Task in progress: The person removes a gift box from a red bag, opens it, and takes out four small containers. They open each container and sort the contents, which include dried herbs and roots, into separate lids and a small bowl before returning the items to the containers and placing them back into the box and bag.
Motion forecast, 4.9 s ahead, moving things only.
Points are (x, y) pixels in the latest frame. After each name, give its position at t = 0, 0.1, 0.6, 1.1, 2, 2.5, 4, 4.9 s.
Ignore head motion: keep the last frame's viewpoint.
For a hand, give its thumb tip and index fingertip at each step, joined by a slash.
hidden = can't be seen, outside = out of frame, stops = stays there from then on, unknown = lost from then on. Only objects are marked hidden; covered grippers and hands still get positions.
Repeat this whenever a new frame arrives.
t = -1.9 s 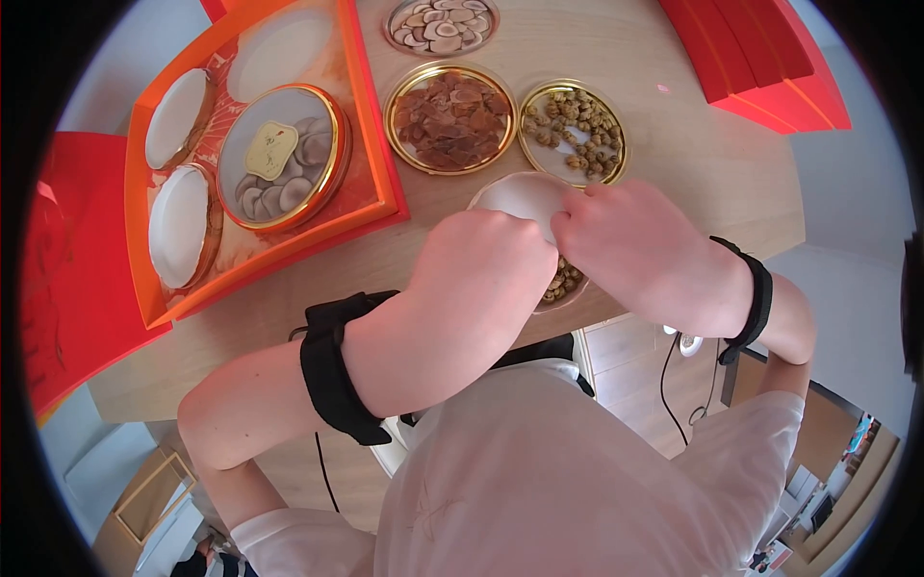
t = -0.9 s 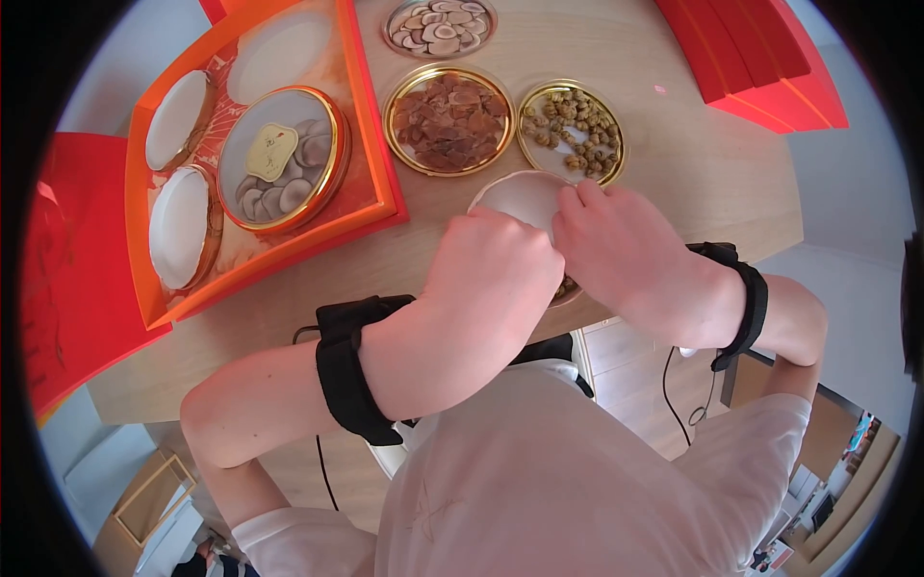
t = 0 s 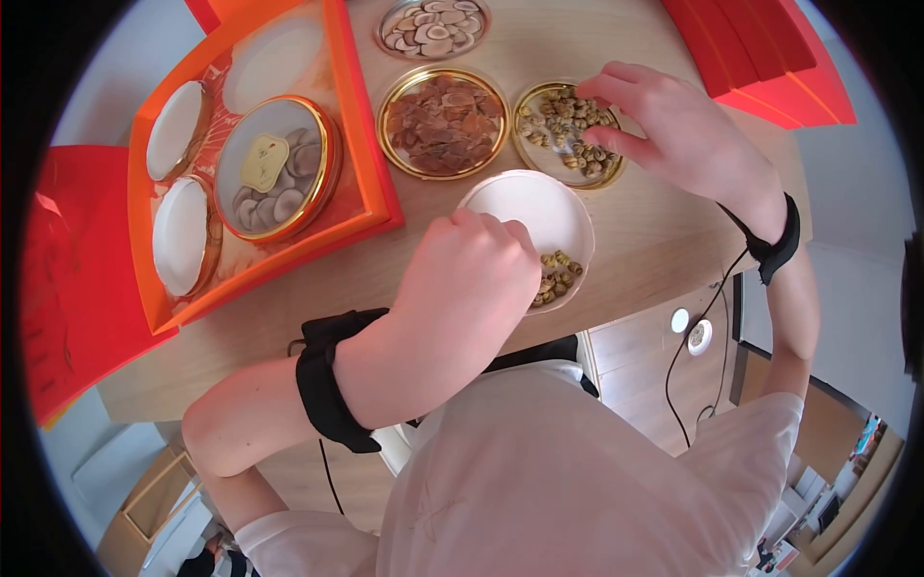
left hand: (467, 280)/(477, 265) (464, 281)/(477, 264) (571, 167)/(583, 145) (490, 214)/(514, 184) (550, 280)/(563, 246) (561, 283)/(571, 253) (517, 258)/(502, 249) (595, 165)/(561, 141)
right hand: (596, 130)/(591, 97) (597, 131)/(592, 97) (630, 120)/(630, 93) (589, 204)/(590, 185) (575, 183)/(550, 166) (575, 185)/(553, 166) (559, 289)/(570, 263) (567, 283)/(579, 266)

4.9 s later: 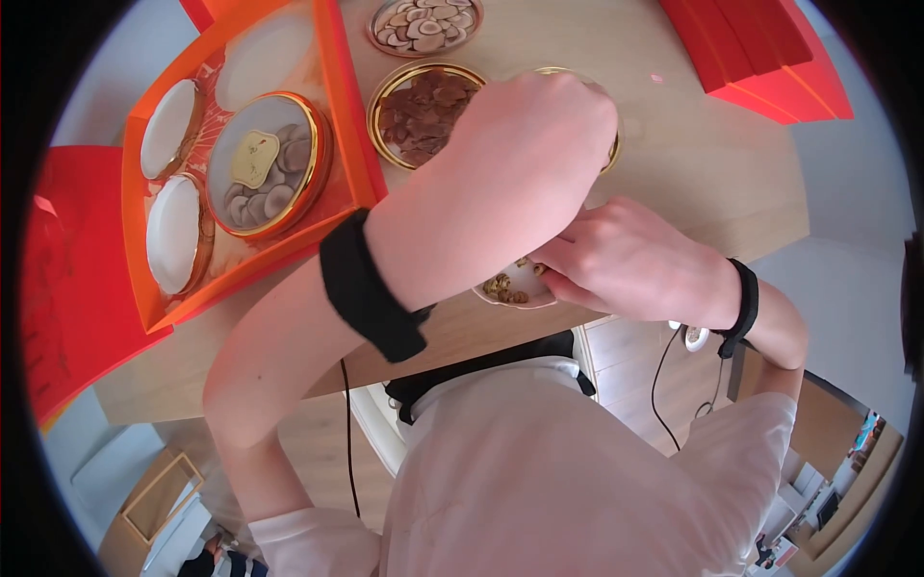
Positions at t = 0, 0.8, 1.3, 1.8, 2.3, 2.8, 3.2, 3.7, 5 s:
left hand: (590, 158)/(555, 134) (474, 286)/(479, 253) (480, 285)/(459, 259) (478, 271)/(457, 266) (461, 270)/(459, 265) (488, 260)/(472, 246) (495, 263)/(477, 243) (498, 273)/(507, 254) (505, 269)/(504, 243)
right hand: (563, 278)/(575, 261) (586, 132)/(575, 101) (529, 266)/(532, 236) (532, 267)/(542, 243) (548, 267)/(544, 248) (551, 260)/(549, 243) (550, 255)/(555, 241) (583, 200)/(570, 177) (592, 240)/(588, 219)

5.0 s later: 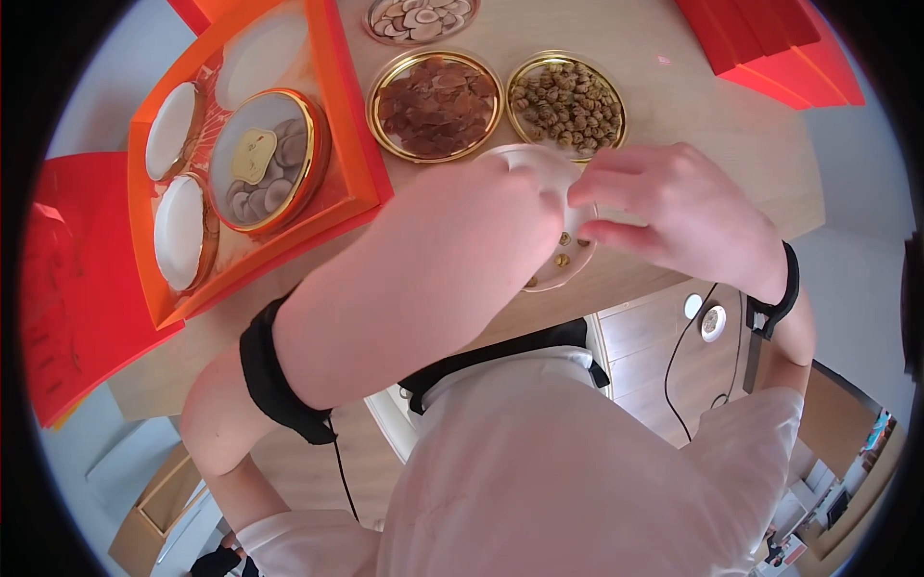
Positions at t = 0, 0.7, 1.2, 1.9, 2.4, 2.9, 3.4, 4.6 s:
left hand: (507, 256)/(506, 230) (548, 284)/(508, 267) (546, 282)/(530, 280) (515, 299)/(514, 293) (511, 308)/(502, 308) (511, 263)/(530, 242) (572, 111)/(597, 91) (458, 270)/(448, 234)
right hand: (598, 225)/(592, 203) (566, 264)/(582, 232) (579, 255)/(589, 241) (598, 242)/(604, 235) (588, 226)/(587, 215) (591, 133)/(577, 107) (661, 73)/(665, 46) (565, 162)/(552, 130)

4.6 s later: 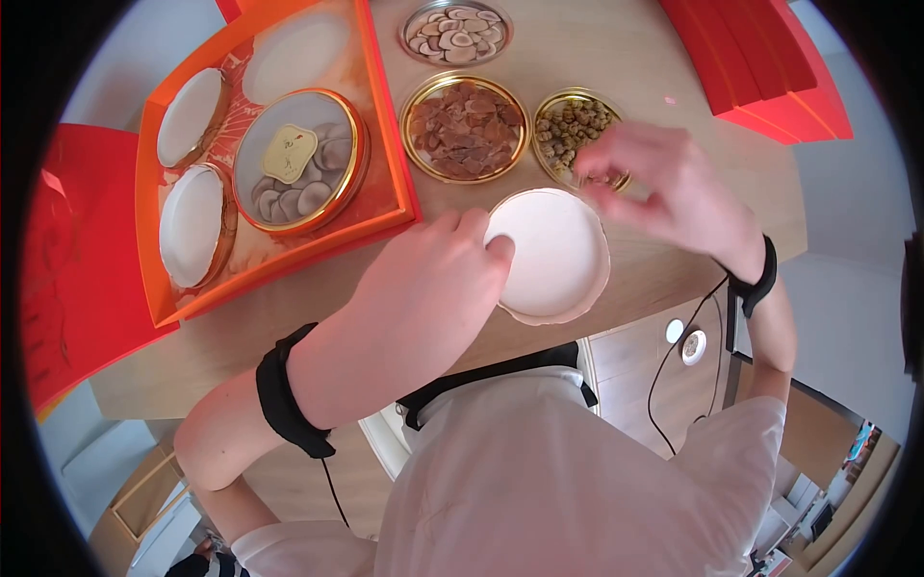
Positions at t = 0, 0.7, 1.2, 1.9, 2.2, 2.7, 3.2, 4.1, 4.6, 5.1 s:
round white-lined container: (543, 255) (551, 265) (285, 27) (274, 39) (283, 40) (290, 38) (296, 43) (291, 52) stops
gold lid with dried green buds: (582, 138) (582, 138) (588, 145) (594, 107) (587, 61) (572, 37) stops
left hand: (487, 290)/(481, 255) (537, 318)/(584, 216) (302, 85)/outside (301, 56)/(278, 2) (310, 61)/(286, 5) (317, 60)/(292, 9) (328, 72)/(303, 7) (299, 221)/(301, 92) (306, 224)/(322, 88) (298, 226)/(324, 92)
right hand: (594, 197)/(586, 167) (613, 160)/(613, 131) (600, 224)/(583, 91) (599, 152)/(586, 45) (585, 94)/(581, 11) (563, 68)/outside (562, 64)/outside (472, 213)/(470, 53) (481, 265)/(463, 123) (498, 255)/(488, 125)

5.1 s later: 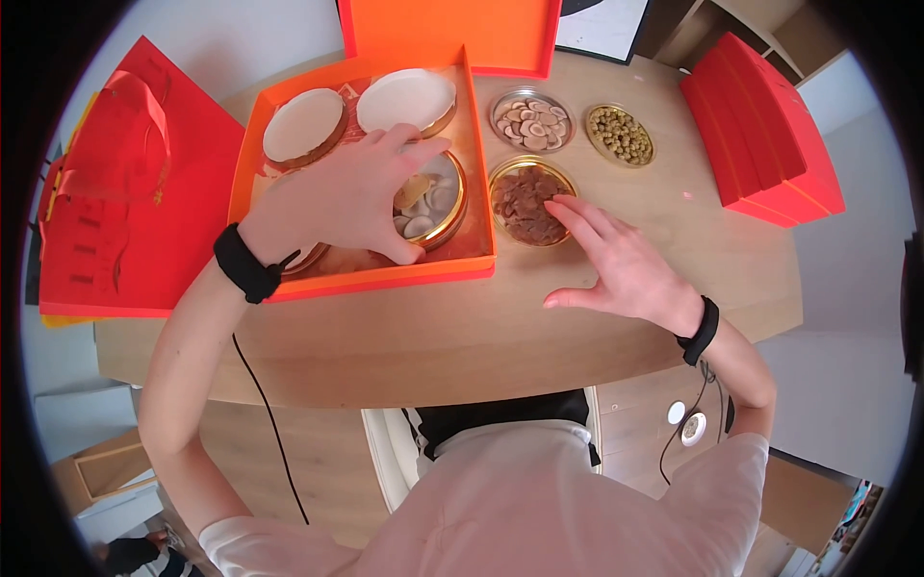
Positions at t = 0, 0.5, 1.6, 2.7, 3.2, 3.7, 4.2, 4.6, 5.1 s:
clear gold-rimmed lid with label: (413, 193) (394, 169) (331, 263) (629, 263) (636, 209) stops
left hand: (401, 248)/(442, 149) (385, 227)/(406, 115) (345, 340)/(313, 174) (639, 313)/(609, 263) (628, 271)/(616, 239) (347, 202)/(323, 209) (353, 192)/(325, 207) (345, 207)/(328, 211) (357, 182)/(349, 182)
right hand: (549, 302)/(556, 203) (550, 241)/(553, 193) (439, 150)/(449, 139) (625, 146)/(632, 136) (643, 151)/(650, 142) (459, 157)/(485, 154) (458, 160)/(473, 154) stops

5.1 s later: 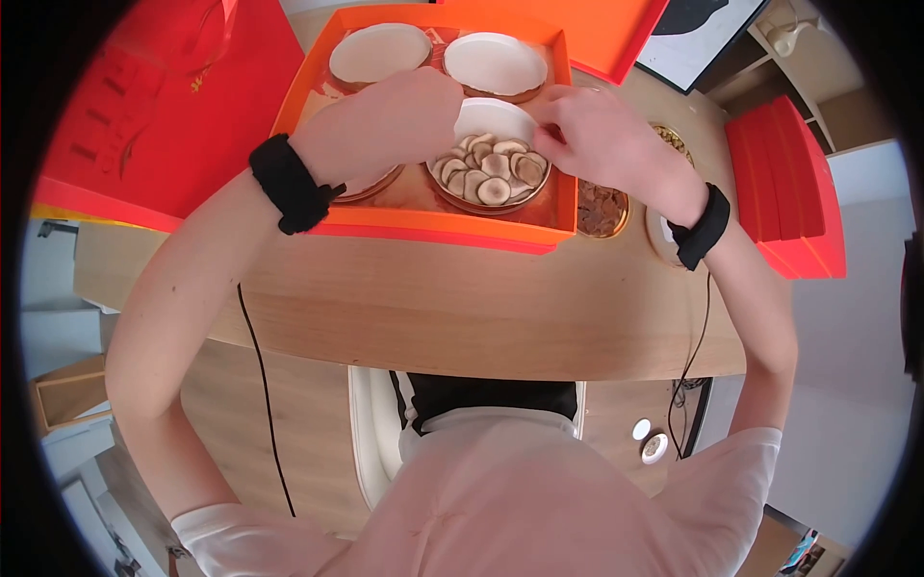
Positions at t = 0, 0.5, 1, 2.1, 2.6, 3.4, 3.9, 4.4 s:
round container with pale root slices: (487, 156) (490, 154) (499, 125) (607, 309) (603, 304) (595, 312) (595, 312) (601, 289)
left hand: (443, 122)/(430, 121) (439, 144)/(434, 125) (451, 64)/(428, 76) (563, 300)/(567, 271) (553, 288)/(559, 265) (556, 299)/(556, 269) (555, 303)/(549, 271) (557, 288)/(575, 228)
right hand: (540, 132)/(560, 134) (534, 137)/(557, 134) (552, 112)/(569, 119) (645, 284)/(642, 276) (640, 276)/(638, 268) (591, 230)/(582, 216) (577, 229)/(571, 220) (630, 297)/(630, 276)

